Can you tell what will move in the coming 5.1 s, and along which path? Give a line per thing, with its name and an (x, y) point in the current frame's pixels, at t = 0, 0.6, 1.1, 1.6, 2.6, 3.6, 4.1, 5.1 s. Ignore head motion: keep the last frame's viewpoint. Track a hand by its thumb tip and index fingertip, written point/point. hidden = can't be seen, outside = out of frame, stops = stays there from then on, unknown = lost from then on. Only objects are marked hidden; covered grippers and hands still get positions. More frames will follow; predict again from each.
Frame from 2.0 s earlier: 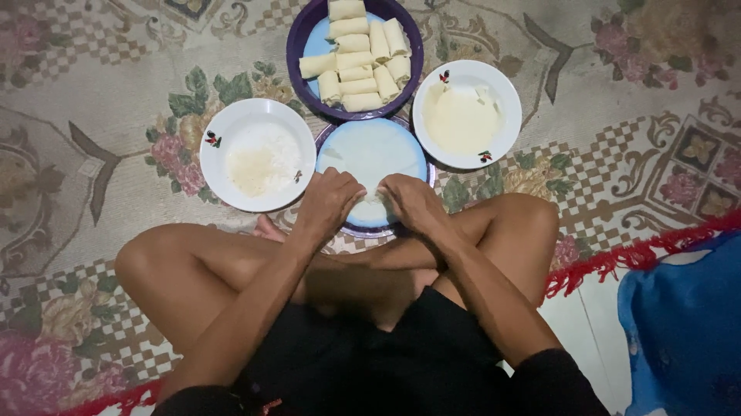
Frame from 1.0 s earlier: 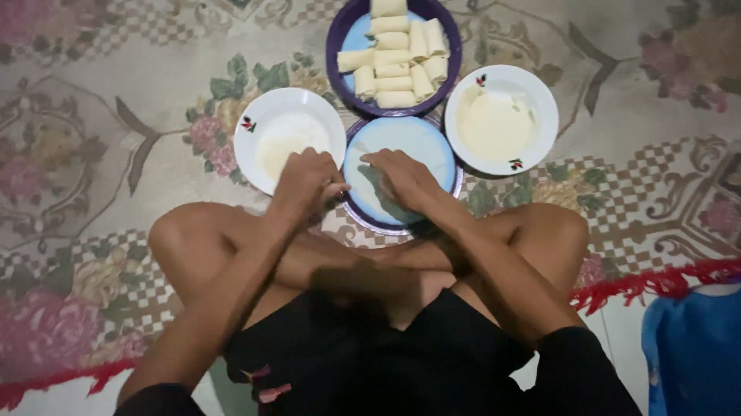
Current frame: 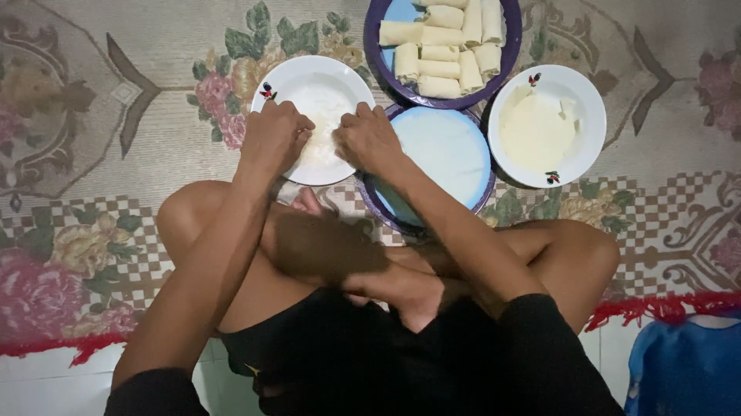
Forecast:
clump of pale shredded filling: (323, 134) (323, 137) (329, 136) (352, 156) (439, 197) (441, 197) (441, 201) (438, 195)
left hand: (304, 132)/(307, 131) (304, 134)/(310, 131) (310, 139)/(314, 134) (332, 149)/(338, 144) (426, 186)/(428, 181) (432, 193)/(432, 185) (434, 193)/(425, 193) (435, 192)/(427, 191)
right hand: (338, 149)/(344, 137) (340, 141)/(344, 142) (347, 142)/(349, 140) (370, 157)/(375, 158) (453, 200)/(459, 202) (463, 199)/(449, 191) (456, 197)/(451, 197) (450, 194)/(453, 200)

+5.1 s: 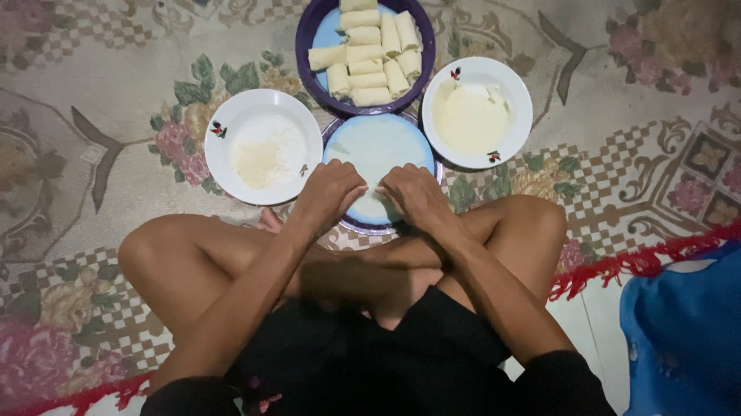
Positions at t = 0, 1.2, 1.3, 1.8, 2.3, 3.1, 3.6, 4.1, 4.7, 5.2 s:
clump of pale shredded filling: (372, 192) (378, 194) (375, 190) (375, 194) (374, 194) (368, 193) (310, 169) (262, 160) (252, 163) (265, 164)
left hand: (366, 189)/(361, 190) (368, 190)/(354, 191) (362, 182)/(363, 184) (355, 189)/(360, 185) (363, 196)/(361, 197) (362, 185)/(351, 189) (280, 176)/(279, 173) (239, 163)/(240, 160) (234, 162)/(238, 158) (248, 167)/(259, 154)
right hand: (383, 189)/(387, 194) (390, 186)/(394, 190) (394, 186)/(386, 180) (387, 207)/(384, 184) (384, 202)/(379, 182) (378, 190)/(386, 190) (342, 172)/(337, 161) (287, 165)/(284, 161) (268, 164)/(267, 163) (276, 160)/(279, 160)

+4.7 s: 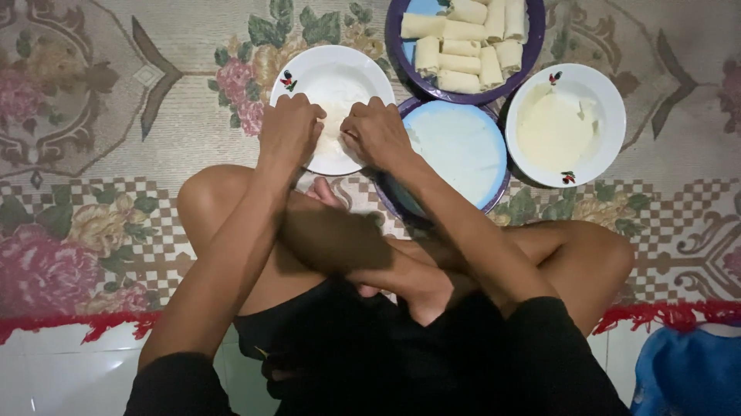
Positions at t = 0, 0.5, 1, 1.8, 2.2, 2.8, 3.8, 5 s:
clump of pale shredded filling: (332, 129) (356, 138) (449, 177) (467, 199) (467, 196) (469, 199) (461, 201) (461, 206)
left hand: (316, 124)/(319, 120) (334, 135)/(347, 123) (426, 169)/(436, 162) (455, 189)/(453, 185) (461, 200)/(457, 186) (460, 200)/(452, 191) (452, 197)/(443, 196) (457, 200)/(445, 197)
right hand: (347, 134)/(346, 132) (375, 138)/(377, 139) (468, 187)/(465, 190) (488, 203)/(484, 198) (476, 210)/(478, 192) (490, 201)/(478, 192) (479, 196)/(475, 197) (475, 199)/(475, 200)

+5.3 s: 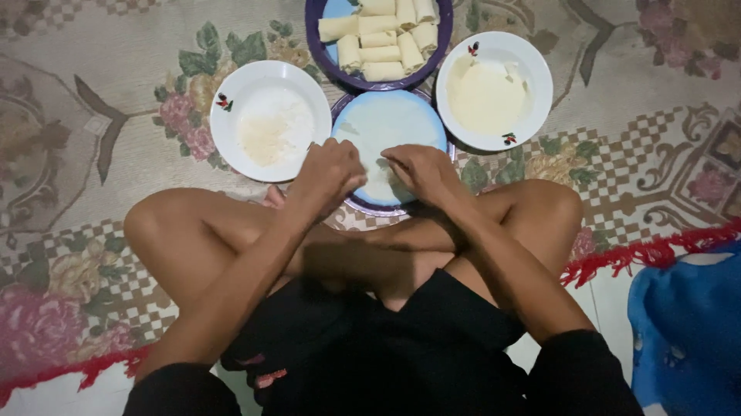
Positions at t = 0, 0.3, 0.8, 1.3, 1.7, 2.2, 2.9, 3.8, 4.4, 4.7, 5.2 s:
clump of pale shredded filling: (376, 171) (301, 148) (271, 141) (281, 138) (362, 139) (393, 171) (391, 169) (304, 149) (274, 146) (274, 141) (365, 138)
left hand: (365, 177)/(356, 183) (276, 150)/(278, 145) (249, 140)/(247, 140) (263, 144)/(261, 143) (357, 141)/(354, 137) (376, 169)/(383, 168) (391, 169)/(396, 174) (277, 143)/(277, 144) (250, 147)/(249, 147) (249, 136)/(250, 140) (347, 137)/(348, 138)
right hand: (392, 162)/(385, 158) (326, 151)/(326, 146) (286, 144)/(283, 141) (303, 138)/(297, 135) (376, 136)/(355, 126) (415, 166)/(403, 162) (402, 171)/(394, 159) (334, 153)/(331, 153) (292, 150)/(289, 149) (297, 148)/(293, 145) (384, 136)/(373, 127)

